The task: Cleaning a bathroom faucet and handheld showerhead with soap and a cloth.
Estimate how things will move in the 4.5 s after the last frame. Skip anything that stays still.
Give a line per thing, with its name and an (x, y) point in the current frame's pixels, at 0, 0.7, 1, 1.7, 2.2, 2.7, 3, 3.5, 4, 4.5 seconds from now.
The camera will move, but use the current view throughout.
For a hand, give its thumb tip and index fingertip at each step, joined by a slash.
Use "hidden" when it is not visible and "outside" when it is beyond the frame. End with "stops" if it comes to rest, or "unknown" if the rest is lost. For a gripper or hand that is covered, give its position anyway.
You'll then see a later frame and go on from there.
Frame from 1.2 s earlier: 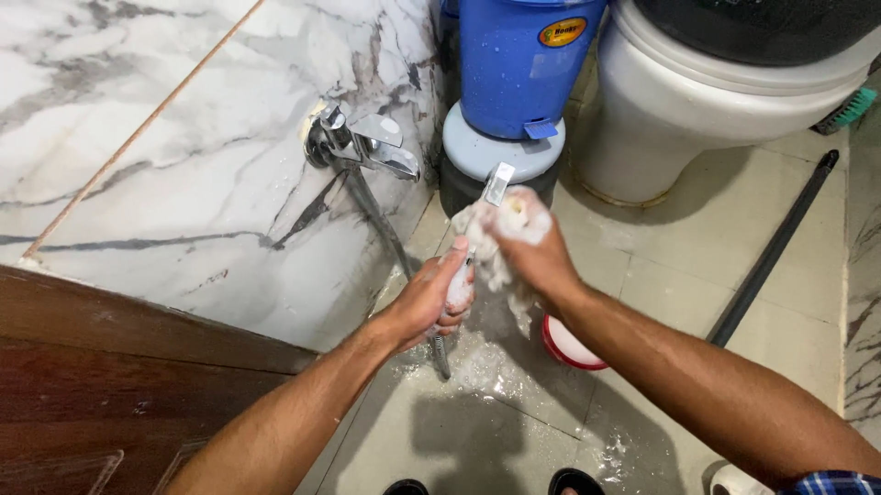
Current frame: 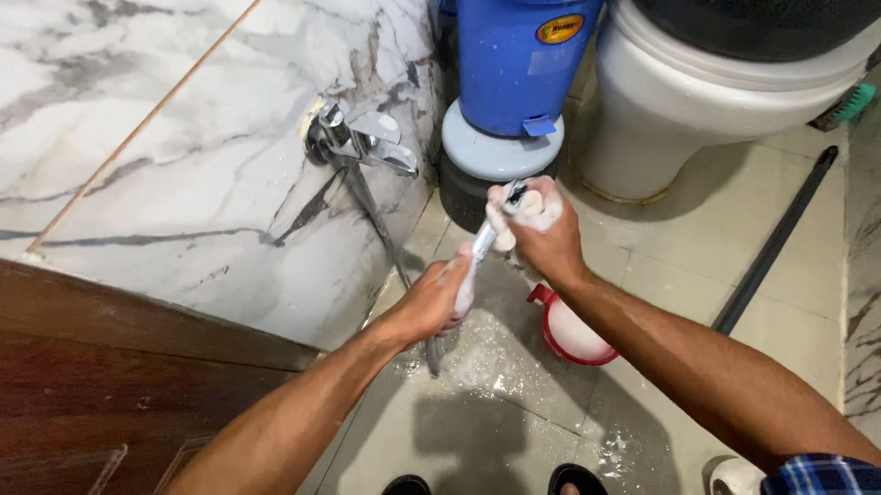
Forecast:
soapy white cloth: (516, 216) (504, 259) (507, 268) (503, 254) (508, 225) (508, 253) (498, 261) (507, 243) (490, 285) (508, 255)
left hand: (464, 259)/(465, 302) (467, 253)/(468, 298) (470, 259)/(474, 301) (452, 231)/(458, 293) (471, 247)/(465, 289) (469, 259)/(464, 293) (471, 253)/(462, 290) (458, 247)/(458, 284) (458, 249)/(473, 299) (451, 247)/(448, 302)
right hand: (494, 203)/(510, 197) (493, 237)/(482, 222) (490, 234)/(480, 246) (487, 227)/(476, 218) (505, 188)/(489, 215) (503, 211)/(494, 217) (493, 212)/(490, 234) (509, 214)/(497, 227) (458, 268)/(464, 260) (489, 207)/(492, 239)

